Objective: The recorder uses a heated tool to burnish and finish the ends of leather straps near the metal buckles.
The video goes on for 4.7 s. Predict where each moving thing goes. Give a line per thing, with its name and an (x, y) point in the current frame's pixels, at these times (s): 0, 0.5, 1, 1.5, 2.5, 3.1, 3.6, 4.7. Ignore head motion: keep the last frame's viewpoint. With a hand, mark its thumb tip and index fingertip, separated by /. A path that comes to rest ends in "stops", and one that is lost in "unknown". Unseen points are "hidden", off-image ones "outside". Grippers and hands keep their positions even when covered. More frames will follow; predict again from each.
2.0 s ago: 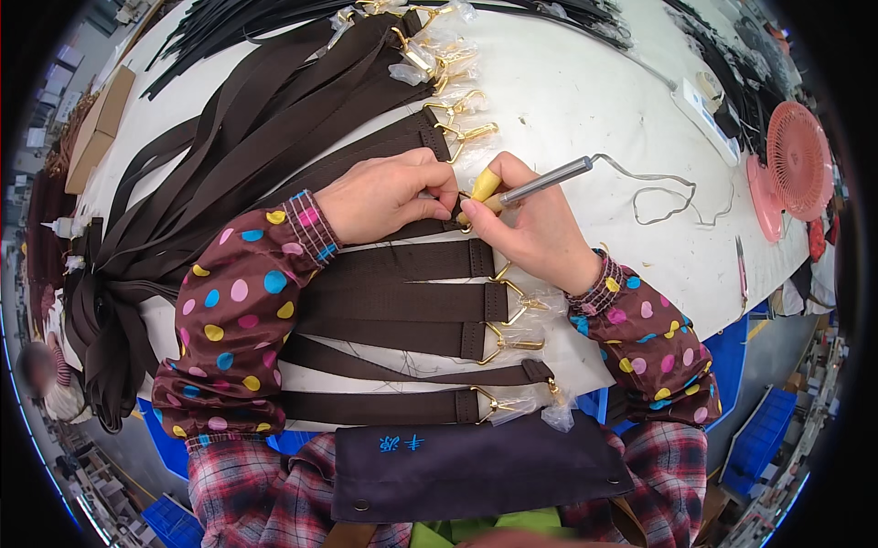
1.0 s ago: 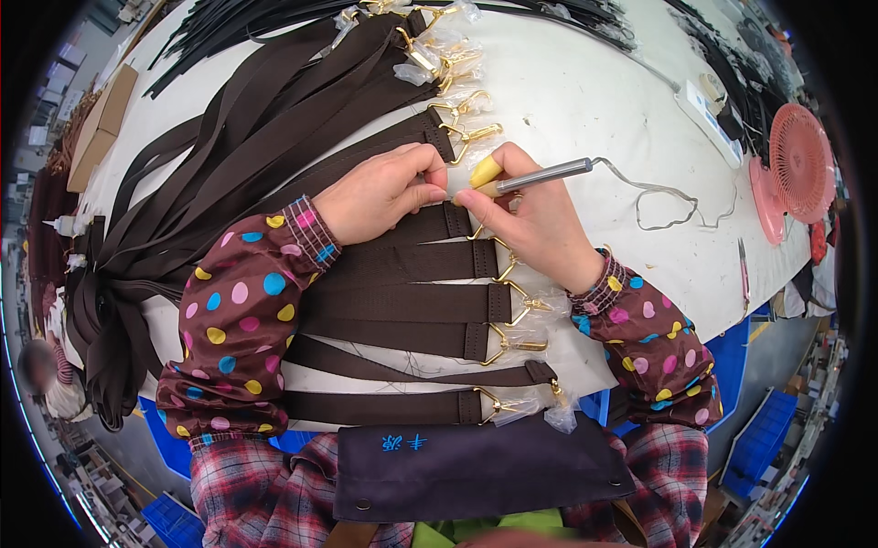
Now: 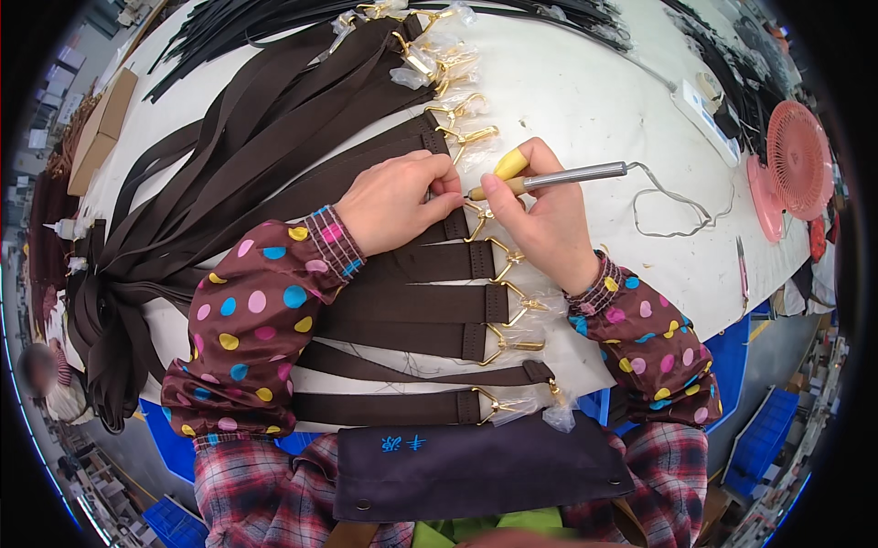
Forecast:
heated pen tool with silver handle: (556, 178) (537, 178) (535, 178) (568, 175) (538, 222) (550, 197) (542, 207) (550, 205)
brown strap with gold clasp: (428, 230) (419, 229) (419, 229) (437, 224) (435, 228) (432, 198) (428, 224) (433, 211)
left hand: (458, 201)/(443, 192) (449, 191)/(437, 188) (450, 191)/(437, 188) (459, 217)/(453, 201) (450, 230)/(443, 194) (461, 201)/(456, 176) (464, 194)/(457, 184) (461, 171)/(456, 162)
right hand: (485, 180)/(506, 178) (468, 195)/(494, 188) (466, 195)/(491, 188) (496, 169)/(519, 168) (503, 213)/(505, 192) (508, 175)/(523, 163) (505, 191)/(516, 181) (512, 184)/(519, 173)

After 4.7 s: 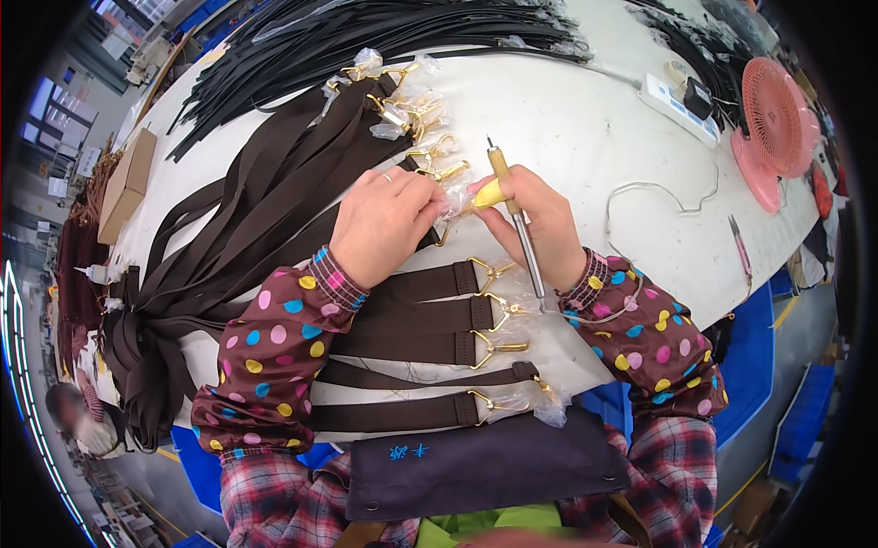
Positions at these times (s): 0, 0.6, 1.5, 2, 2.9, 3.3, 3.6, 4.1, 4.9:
left hand: (439, 205)/(433, 198) (424, 237)/(421, 222) (418, 238)/(417, 225) (431, 243)/(429, 236) (447, 236)/(433, 221) (432, 224)/(428, 202) (432, 231)/(433, 201) (427, 239)/(426, 206) (423, 225)/(420, 219)

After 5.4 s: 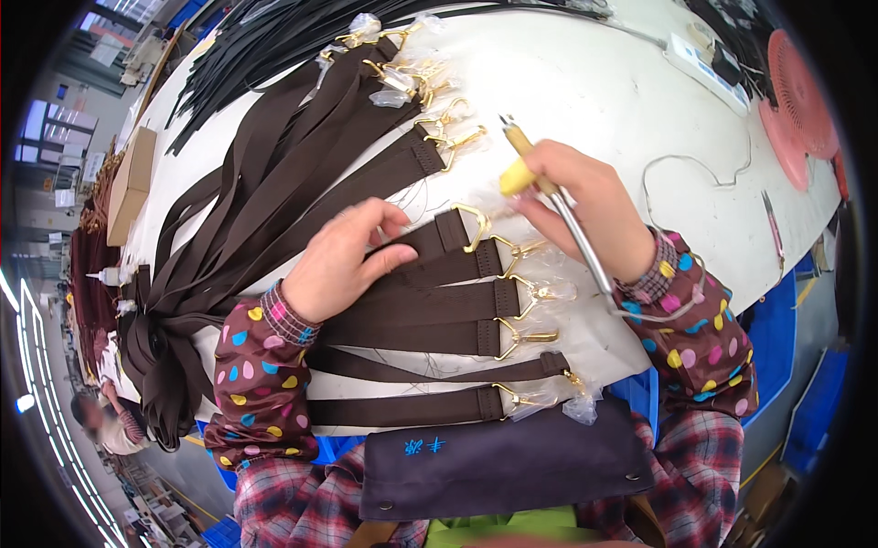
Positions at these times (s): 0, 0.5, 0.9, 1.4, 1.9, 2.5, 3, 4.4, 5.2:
heated pen tool with silver handle: (560, 205) (586, 310) (550, 185) (541, 222) (536, 206) (526, 207) (550, 168) (538, 158) (532, 168)
brown strap with gold clasp: (418, 242) (430, 332) (433, 321) stops
brown strap with gold clasp: (384, 178) (384, 178) (389, 179) (417, 250) (441, 233) (440, 225) (437, 220) (439, 229) (440, 221)
left hand: (410, 258)/(398, 228) (410, 361)/(409, 317) (392, 199)/(376, 174) (444, 266)/(425, 233) (467, 253)/(455, 220) (464, 238)/(454, 225) (449, 225)/(436, 223) (470, 251)/(459, 224) (438, 215)/(428, 215)
right hand: (522, 200)/(521, 185) (550, 332)/(548, 300) (507, 196)/(506, 164) (505, 229)/(500, 193) (499, 226)/(501, 177) (500, 210)/(493, 183) (481, 189)/(479, 183) (480, 185)/(494, 185) (468, 203)/(490, 196)

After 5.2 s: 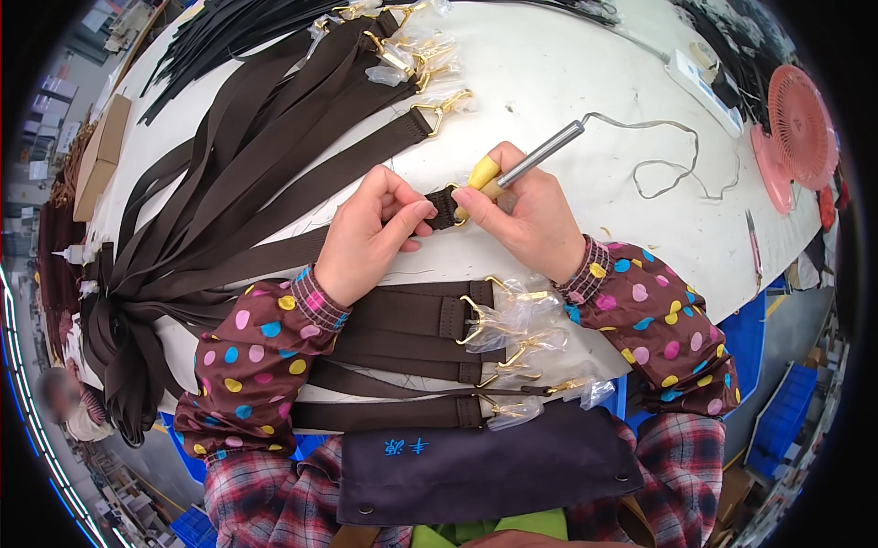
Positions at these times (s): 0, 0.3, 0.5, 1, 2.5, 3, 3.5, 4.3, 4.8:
heated pen tool with silver handle: (527, 164) (519, 167) (520, 166) (516, 168) (515, 172) (519, 148) (513, 152) stops
brown strap with gold clasp: (432, 212) (432, 211) (433, 212) (433, 214) (419, 228) (419, 218) stops
left hand: (423, 204)/(411, 203) (422, 205)/(409, 204) (422, 205)/(409, 204) (423, 204)/(410, 204) (426, 220)/(419, 207) (420, 195)/(408, 188) stops
right hand: (457, 195)/(480, 189) (454, 200)/(478, 188) (451, 200)/(481, 190) (452, 200)/(479, 188) (447, 208)/(481, 193) (449, 173)/(483, 167) (447, 175)/(479, 166) unknown

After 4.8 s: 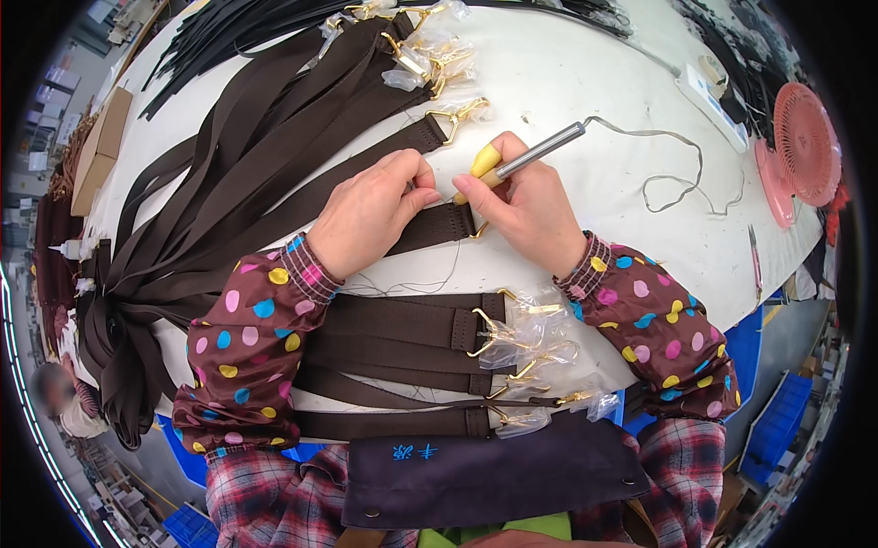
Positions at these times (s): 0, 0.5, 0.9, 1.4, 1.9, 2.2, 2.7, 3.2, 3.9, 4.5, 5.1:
heated pen tool with silver handle: (524, 159) (521, 159) (549, 154) (560, 206) (541, 193) (532, 193) (527, 195) (547, 186) (534, 178) (550, 187) (543, 189)
brown strap with gold clasp: (431, 226) (430, 225) (426, 225) (433, 232) (441, 231) (440, 232) (441, 231) (437, 236) (438, 235) (425, 234) (427, 247)
left hand: (434, 196)/(417, 189) (434, 195)/(417, 189) (419, 233)/(394, 205) (433, 254)/(420, 225) (437, 252)/(429, 240) (434, 251)/(426, 241) (435, 248)/(427, 240) (434, 215)/(425, 217) (432, 207)/(425, 208) (391, 239)/(395, 221) (450, 241)/(450, 227)
right hand: (457, 181)/(491, 178) (455, 182)/(489, 176) (477, 166)/(504, 162) (484, 222)/(507, 207) (468, 220)/(491, 210) (461, 224)/(489, 210) (459, 228)/(489, 214) (470, 205)/(500, 198) (465, 197)/(498, 191) (475, 201)/(503, 196) (470, 214)/(496, 212)

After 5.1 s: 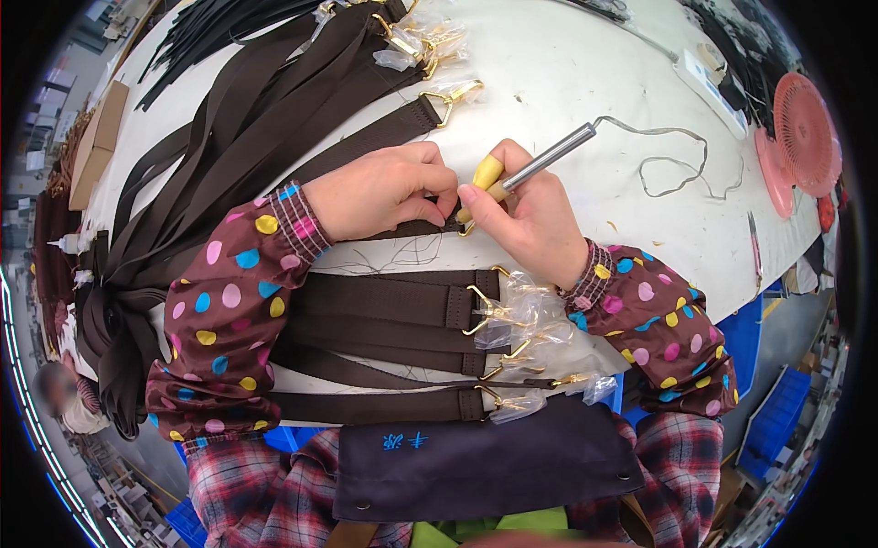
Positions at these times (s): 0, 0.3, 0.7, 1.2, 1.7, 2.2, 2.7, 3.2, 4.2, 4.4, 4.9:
heated pen tool with silver handle: (534, 167) (529, 167) (528, 168) (531, 160) (525, 160) (556, 184) (559, 285) (546, 245) (629, 177) (616, 180) (613, 174)
brown strap with gold clasp: (417, 227) (418, 226) (417, 228) (422, 218) (421, 218) (422, 211) (411, 301) (388, 277) hidden hidden hidden
bunch of brown straps with gold clasps: (391, 342) (391, 342) (391, 342) (391, 342) (391, 342) (391, 342) (364, 351) (355, 343) (290, 301) (177, 237) (40, 333)
left hand: (441, 221)/(441, 207) (444, 217)/(442, 203) (444, 217)/(441, 202) (437, 185)/(427, 183) (438, 185)/(428, 183) (430, 220)/(414, 187) (353, 395)/(363, 286) (339, 377)/(339, 269) (254, 298)/(262, 251) (210, 257)/(201, 192) unknown
right hand: (460, 192)/(486, 191) (457, 195)/(484, 192) (455, 196)/(484, 193) (457, 178)/(489, 173) (451, 182)/(488, 173) (481, 180)/(490, 164) (504, 291)/(508, 274) (497, 247)/(503, 228) (580, 147)/(584, 137) (573, 155)/(576, 143) (574, 150)/(575, 142)

